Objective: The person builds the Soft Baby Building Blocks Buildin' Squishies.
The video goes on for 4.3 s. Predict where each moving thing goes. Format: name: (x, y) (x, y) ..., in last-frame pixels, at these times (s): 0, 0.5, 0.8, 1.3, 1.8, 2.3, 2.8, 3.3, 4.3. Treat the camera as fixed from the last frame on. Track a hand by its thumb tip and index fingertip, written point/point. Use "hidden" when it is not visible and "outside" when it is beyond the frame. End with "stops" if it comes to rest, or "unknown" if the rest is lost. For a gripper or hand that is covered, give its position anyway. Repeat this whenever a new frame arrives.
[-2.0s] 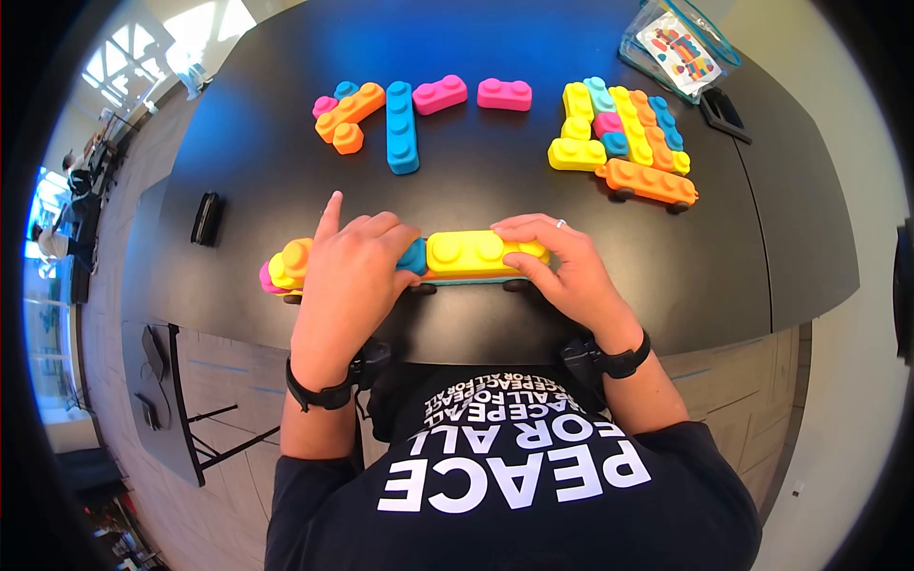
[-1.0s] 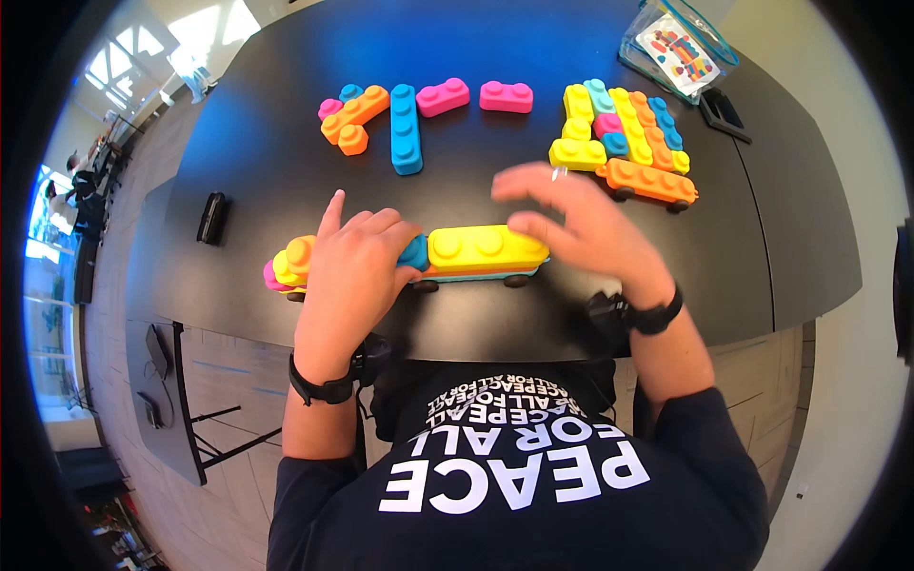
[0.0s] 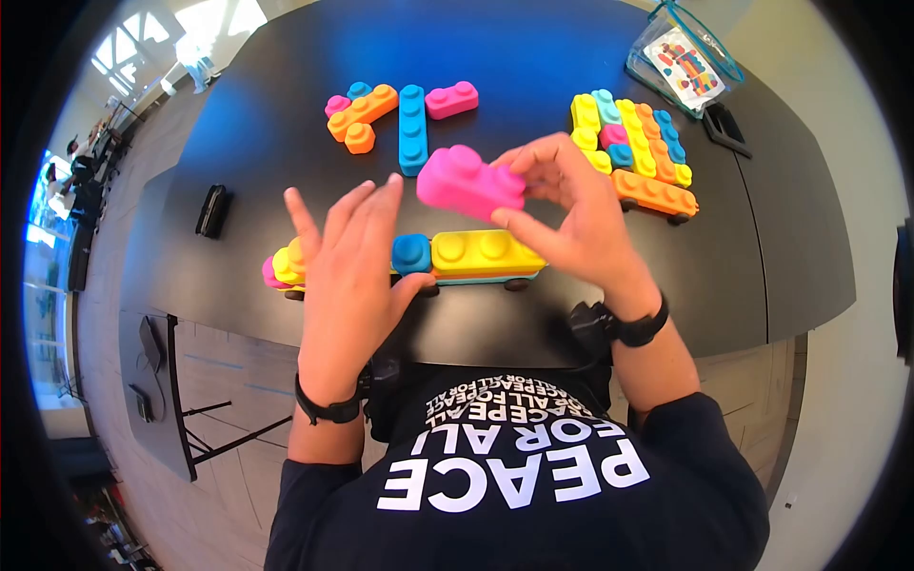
multicolored block train: (410, 261) (420, 277) (423, 277) (424, 276) (444, 278) (461, 272) stops
pink two-stud block: (470, 184) (425, 244) (427, 245) (425, 245) (443, 246) (453, 245) stops
pink two-stud block: (451, 100) (451, 100) (451, 100) (451, 100) (451, 100) (451, 100) (458, 118) (508, 210) (493, 242)
left hand: (415, 272)/(407, 183) (401, 276)/(404, 212) (403, 276)/(408, 214) (407, 270)/(407, 216) (436, 271)/(443, 215) (439, 274)/(444, 211) (450, 281)/(446, 212) (458, 282)/(448, 210) (458, 280)/(447, 209)
right hand: (496, 219)/(513, 176) (452, 272)/(450, 230) (451, 274)/(456, 240) (456, 252)/(452, 236) (447, 249)/(449, 224) (471, 137)/(461, 95) (460, 128)/(448, 99) (510, 237)/(487, 179) (480, 254)/(470, 222)

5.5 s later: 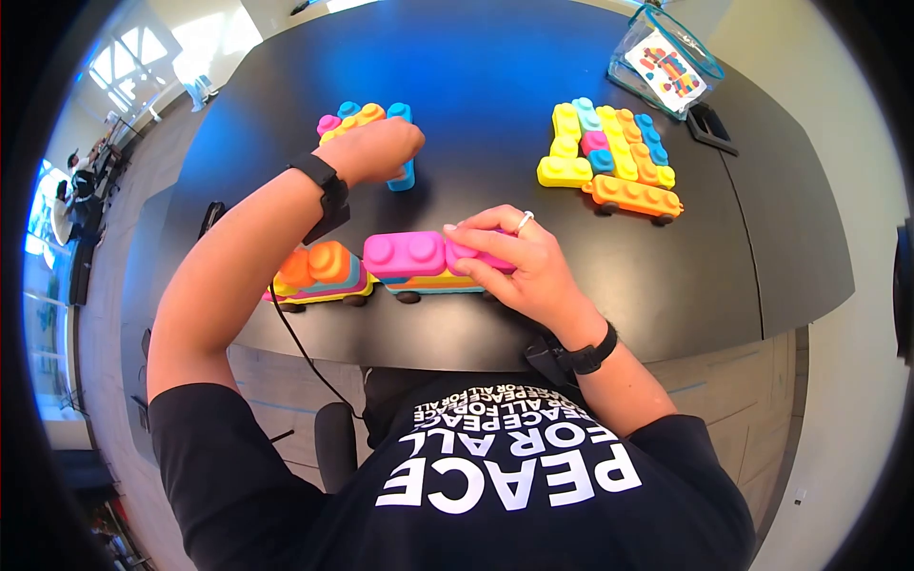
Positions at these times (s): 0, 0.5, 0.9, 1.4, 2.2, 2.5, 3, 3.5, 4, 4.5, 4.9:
long blue four-stud block: (401, 157) (431, 131) (463, 223) (443, 230) (444, 242) (441, 244) (440, 244) (446, 243) stops
orange single-stud block: (348, 156) (348, 156) (348, 156) (348, 156) (348, 156) (348, 156) (348, 156) (348, 156) (349, 155) (344, 164) (363, 212)
left hand: (391, 176)/(402, 158) (365, 147)/(394, 134) (344, 259)/(374, 232) (379, 265)/(392, 207) (388, 274)/(394, 219) (383, 271)/(391, 221) (388, 275)/(388, 225) (382, 302)/(391, 208) (326, 171)/(357, 146) (324, 178)/(335, 160) (356, 241)/(380, 185)
right hand: (460, 264)/(448, 231) (501, 228)/(530, 138) (513, 252)/(507, 194) (480, 270)/(464, 211) (483, 275)/(472, 221) (477, 275)/(467, 228) (477, 271)/(470, 227) (489, 256)/(481, 227) (493, 250)/(486, 227) stops

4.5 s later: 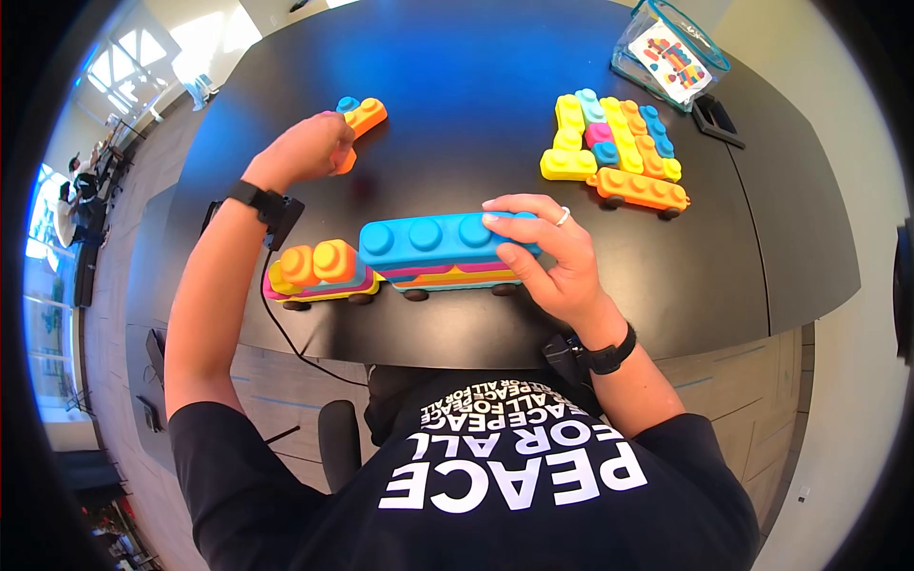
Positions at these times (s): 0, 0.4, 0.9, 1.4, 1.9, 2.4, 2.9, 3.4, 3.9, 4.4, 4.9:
multicolored block train: (403, 278) (399, 280) (420, 276) (414, 275) (414, 276) (378, 259) (311, 264) (329, 256) (447, 255) (434, 257) (432, 256)
pink two-stud block: (416, 270) (416, 270) (416, 270) (416, 270) (416, 270) (368, 247) hidden hidden hidden hidden hidden
pink two-stud block: (484, 267) (484, 267) (484, 267) (484, 267) (484, 267) (414, 246) hidden hidden hidden hidden hidden
long blue four-stud block: (448, 238) (448, 238) (447, 236) (446, 236) (438, 237) (385, 215) (342, 218) (350, 217) (437, 213) (426, 218) (430, 220)
orange single-stud block: (343, 160) (358, 211) (375, 238) (374, 241) (364, 239) (320, 217) (313, 213) (317, 213) (297, 216) stops
orange wheeled wagon base: (640, 190) (640, 190) (640, 190) (640, 190) (640, 190) (640, 190) (640, 190) (625, 184) (530, 249) (515, 254) (508, 254)
left hand: (323, 174)/(334, 156) (352, 240)/(375, 181) (395, 259)/(388, 213) (396, 243)/(389, 214) (410, 265)/(386, 212) (366, 252)/(339, 188) (435, 237)/(457, 147) (435, 241)/(456, 183) (422, 237)/(443, 178) (410, 241)/(432, 187) (408, 242)/(429, 198)
right hand: (495, 247)/(486, 223) (497, 245)/(487, 222) (492, 247)/(483, 223) (488, 246)/(479, 221) (480, 247)/(469, 218) (433, 234)/(415, 198) (450, 226)/(430, 195) (622, 210)/(617, 169) (543, 260)/(527, 233) (522, 264)/(505, 244) (517, 261)/(503, 241)

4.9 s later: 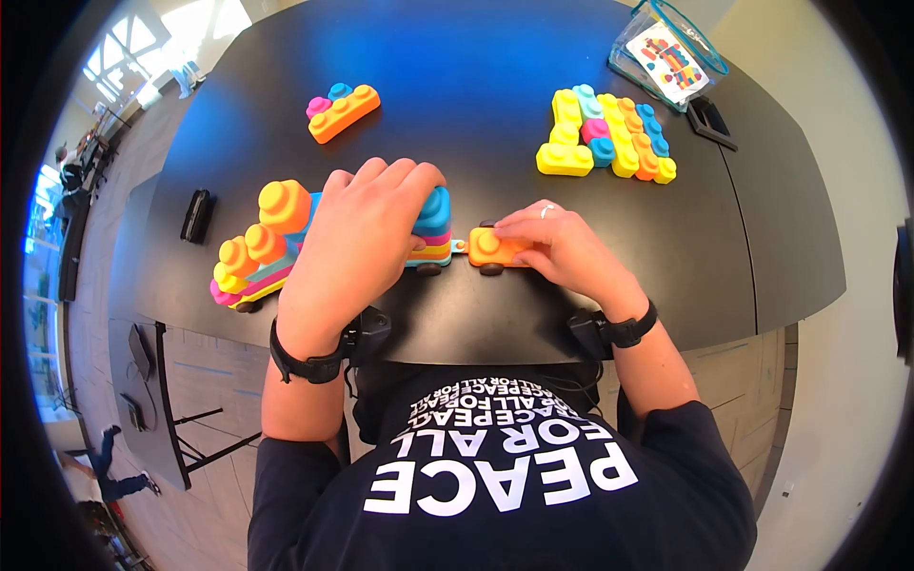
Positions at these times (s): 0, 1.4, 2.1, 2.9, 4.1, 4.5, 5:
multicolored block train: (431, 248) (405, 245) stops
long blue four-stud block: (431, 211) (397, 211) stops
orange single-stud block: (284, 206) (260, 209) stops
blue three-stud block: (654, 130) (652, 128) (558, 168) (501, 231) (492, 237) stops
left hand: (407, 234)/(431, 189) (382, 236)/(395, 190) (380, 232)/(394, 188) (380, 232)/(395, 189) stops
right hand: (514, 255)/(502, 235) (653, 137)/(665, 130) (599, 203)/(595, 174) (544, 246)/(527, 227) (521, 253)/(504, 236) (518, 254)/(504, 238) (598, 197)/(597, 161)

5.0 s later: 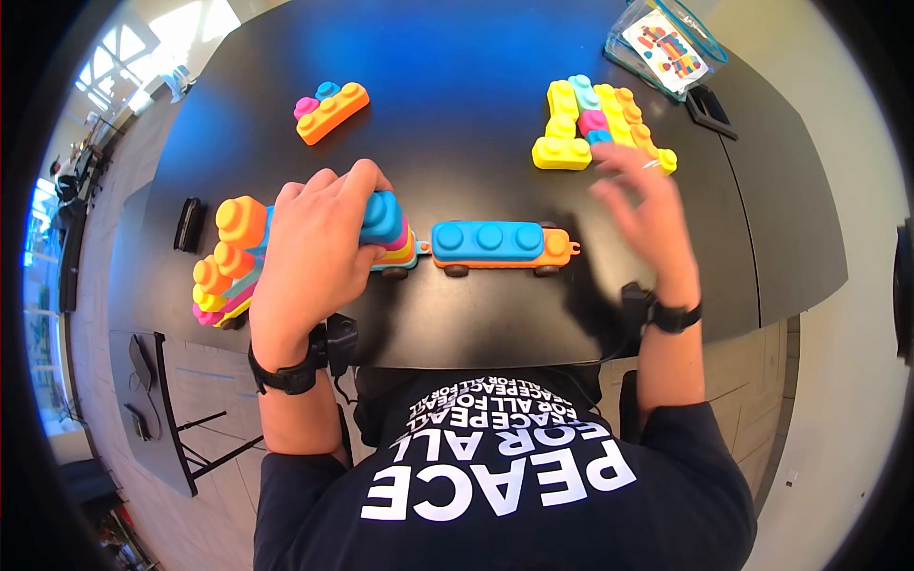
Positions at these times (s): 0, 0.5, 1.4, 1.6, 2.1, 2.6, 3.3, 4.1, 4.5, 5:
yellow single-stud block: (667, 160) (674, 167) (562, 241) (562, 240) (559, 239) (559, 241) (559, 241) hidden hidden hidden
orange two-stud block: (644, 140) (644, 140) (644, 140) (644, 140) (644, 140) (644, 140) (658, 150) (543, 229) stops
right hand: (597, 194)/(595, 157) (671, 176)/(675, 149) (558, 263)/(557, 221) (557, 264)/(557, 225) (548, 255)/(546, 221) (555, 243)/(554, 206) (655, 152)/(670, 137) (553, 253)/(540, 213) (552, 255)/(545, 217) (551, 255)/(546, 229)

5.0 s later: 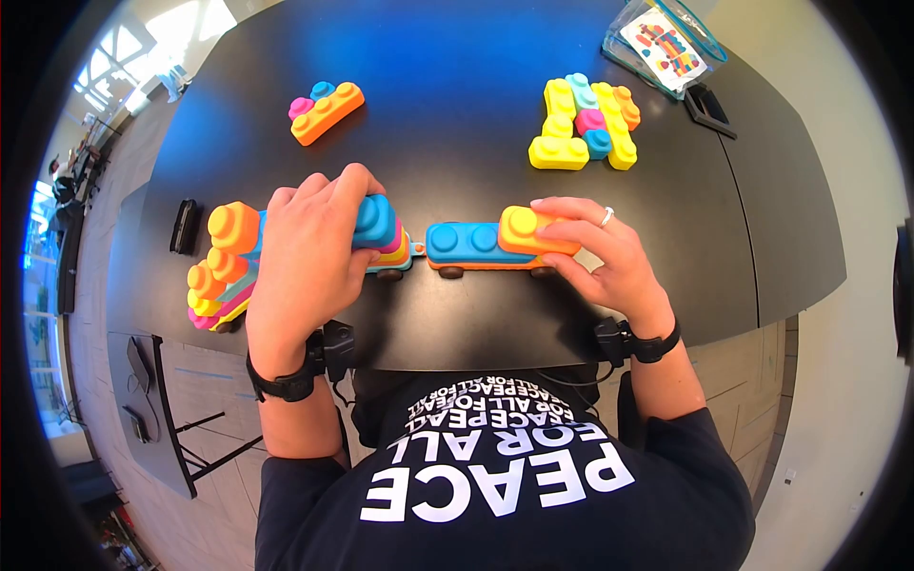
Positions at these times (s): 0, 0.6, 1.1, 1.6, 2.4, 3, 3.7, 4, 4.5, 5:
orange two-stud block: (628, 107) (628, 107) (628, 107) (628, 107) (644, 95) (458, 232) (466, 235) stops
right hand: (548, 258)/(542, 232) (556, 258)/(548, 244) (553, 259)/(554, 247) (561, 244)/(558, 224) (634, 102)/(650, 96) (483, 251)/(467, 221) (480, 262)/(477, 216) (482, 259)/(486, 218) (480, 267)/(479, 197) (538, 116)/(548, 103)

